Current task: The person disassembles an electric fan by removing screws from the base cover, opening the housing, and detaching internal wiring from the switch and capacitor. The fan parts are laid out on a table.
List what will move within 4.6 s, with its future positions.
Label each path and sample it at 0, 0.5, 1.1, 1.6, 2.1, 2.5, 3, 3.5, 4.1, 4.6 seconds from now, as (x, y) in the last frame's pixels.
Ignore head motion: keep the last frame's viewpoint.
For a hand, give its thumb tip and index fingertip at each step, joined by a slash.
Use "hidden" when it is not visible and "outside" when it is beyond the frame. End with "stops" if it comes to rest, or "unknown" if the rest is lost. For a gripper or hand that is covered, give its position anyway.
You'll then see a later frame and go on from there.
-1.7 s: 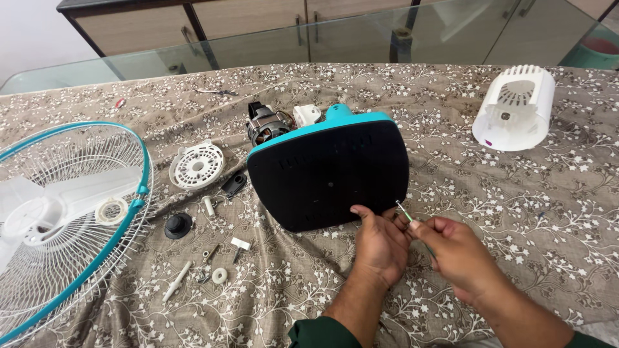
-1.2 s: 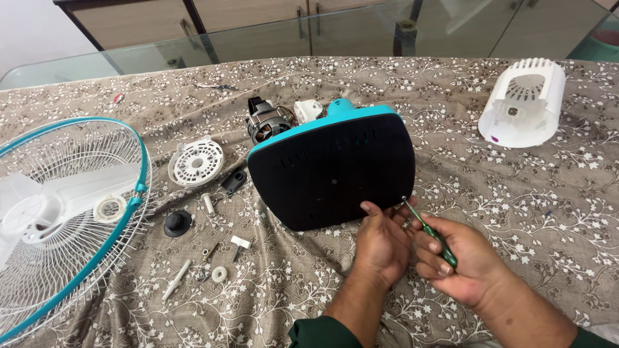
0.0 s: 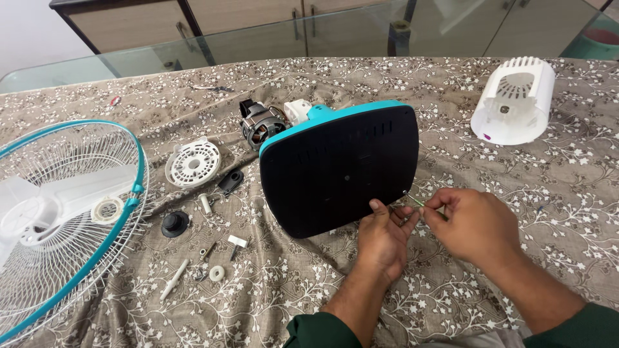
green-handled screwdriver: (421, 204) (418, 203) (418, 203) (428, 230) (418, 233) (427, 234) (417, 243) (407, 246) (401, 244) (407, 246)
black base cover: (341, 172) (337, 173) (328, 174) (330, 174) (331, 176) (329, 176) (350, 184) stops
teal fan base housing: (327, 114) (325, 114) (326, 116) (327, 115) (327, 116) (327, 116) (342, 133) stops
left hand: (373, 196)/(397, 198) (372, 197)/(397, 199) (371, 197)/(398, 198) (367, 198)/(406, 210) (369, 198)/(404, 209) (370, 198)/(408, 200) (403, 214)/(413, 214) (409, 259)/(400, 241) (411, 263)/(397, 235) (413, 265)/(403, 237)
right hand: (426, 216)/(430, 214) (425, 217)/(429, 216) (432, 211)/(429, 220) (423, 208)/(406, 209) (416, 208)/(406, 209) (415, 210)/(410, 206) (404, 220)/(401, 215) (409, 228)/(408, 229) (413, 185)/(404, 172) (410, 190)/(403, 176)

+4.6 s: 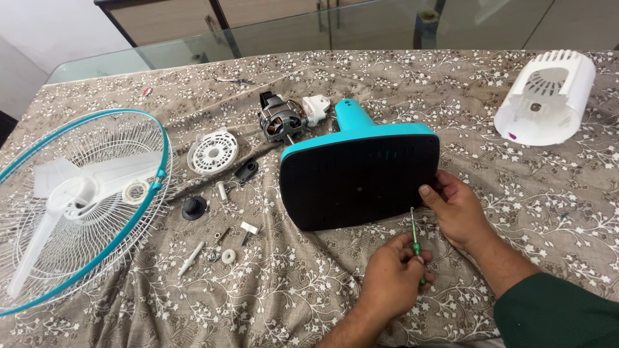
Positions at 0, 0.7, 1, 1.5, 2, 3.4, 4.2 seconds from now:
green-handled screwdriver: (416, 244) (418, 245) (423, 247) (427, 247) (420, 251) (416, 230) (416, 230)
left hand: (420, 262)/(412, 234) (422, 260)/(417, 236) (426, 259)/(422, 236) (435, 246)/(428, 244) (412, 240)/(424, 234) (426, 235)/(422, 241) (423, 238)/(423, 239)

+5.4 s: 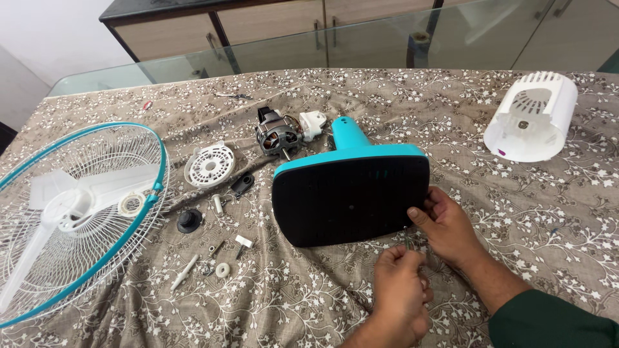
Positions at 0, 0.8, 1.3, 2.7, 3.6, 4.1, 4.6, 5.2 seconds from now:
green-handled screwdriver: (407, 244) (408, 245) (409, 242) (274, 244) (284, 236) stops
left hand: (421, 255)/(411, 249) (416, 249)/(409, 246) (417, 243)/(411, 246) (292, 226)/(281, 225) (308, 234)/(291, 212) stops
right hand: (410, 210)/(409, 192) (411, 210)/(410, 193) (410, 211)/(408, 192) (409, 235)/(416, 233) (409, 228)/(417, 228) (410, 235)/(420, 230) (412, 230)/(417, 223) (412, 230)/(418, 224)

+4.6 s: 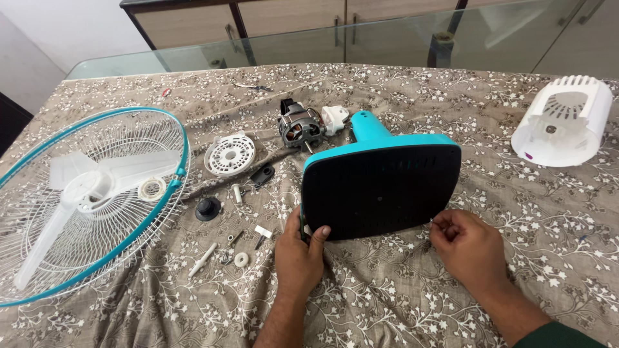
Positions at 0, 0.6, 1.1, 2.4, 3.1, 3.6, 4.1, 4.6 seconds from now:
green-handled screwdriver: (304, 228) (305, 228) (305, 226) (307, 228) (305, 232) (335, 259) (323, 276) hidden
small silver screw: (431, 220) (431, 222) (431, 220) (430, 221) (433, 221) (386, 269) (346, 273) hidden
left hand: (328, 227)/(307, 203) (330, 227)/(310, 203) (330, 228)/(311, 203) (331, 227)/(310, 202) (329, 227)/(307, 205) (349, 252)/(350, 242) (344, 276)/(345, 277) (275, 267)/(279, 263)
right hand: (433, 228)/(438, 221) (433, 227)/(439, 221) (433, 227)/(438, 222) (431, 226)/(436, 219) (435, 225)/(439, 217) (388, 268)/(389, 265) (353, 275)/(353, 272) (350, 271)/(346, 254)

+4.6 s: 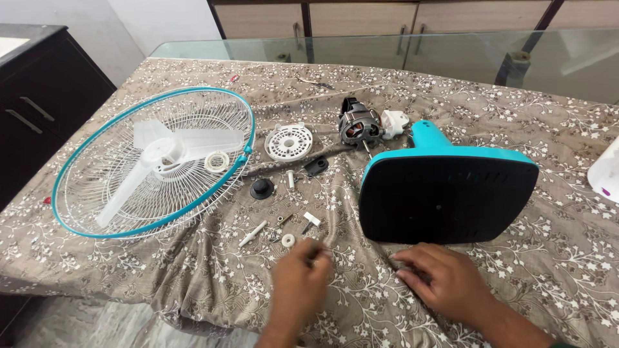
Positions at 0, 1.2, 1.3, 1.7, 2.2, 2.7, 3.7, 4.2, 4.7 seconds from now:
green-handled screwdriver: hidden (310, 227) (323, 222) (356, 192) (354, 194) (354, 196) (348, 195) (354, 256) (345, 287)
black base cover: (444, 200) (444, 200) (444, 200) (443, 201) (447, 199) (445, 199) (451, 206) (455, 242) (465, 298)
teal fan base housing: (437, 150) (437, 150) (437, 150) (441, 148) (444, 148) (443, 149) (441, 190) stops
left hand: (322, 255)/(325, 253) (323, 220)/(328, 214) (334, 212)/(338, 203) (369, 184)/(364, 160) (365, 186)/(367, 169) (368, 189)/(378, 191) (360, 187)/(366, 193) (347, 233)/(358, 222) (335, 265)/(355, 255)
right hand: (398, 274)/(395, 256) (471, 245)/(485, 235) (496, 233)/(526, 220) (505, 214)/(533, 161) (510, 217)/(534, 166) (506, 213)/(535, 170) (521, 210)/(543, 200) (502, 254)/(519, 240) (507, 272)/(503, 256)

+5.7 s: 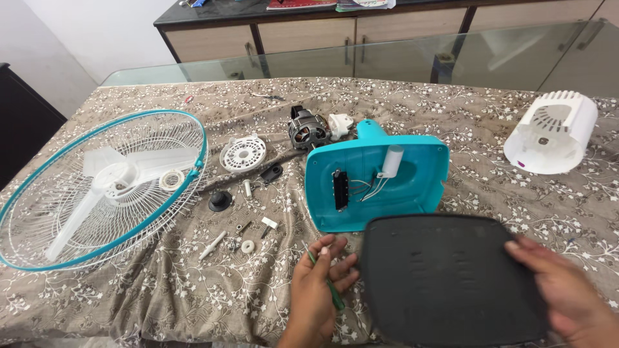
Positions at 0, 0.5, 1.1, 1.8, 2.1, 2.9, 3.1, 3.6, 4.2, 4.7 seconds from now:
green-handled screwdriver: (329, 283) (317, 279) (329, 285) (422, 263) (443, 246) (423, 260) (406, 254) (396, 255) (401, 254) (407, 250)
black base cover: (451, 278) (573, 236) (556, 220) stops
teal fan base housing: (377, 179) (377, 179) (377, 179) (377, 179) (380, 176) (402, 179) stops
left hand: (324, 251)/(331, 240) (314, 247)/(325, 238) (314, 255)/(333, 258) (335, 230)/(300, 212) (335, 214)/(309, 188) (367, 222)/(341, 196) (366, 221)/(342, 197) (366, 220)/(342, 196) (366, 221)/(345, 202) (366, 221)/(349, 202)
right hand: (516, 247)/(503, 243) (591, 263)/(585, 262) (498, 264)/(500, 257) (429, 283)/(415, 265) (446, 258)/(428, 250) (426, 251)/(410, 258) (406, 247)/(393, 251) (397, 252)/(387, 255) (399, 247)/(385, 250) (403, 237)/(387, 248)

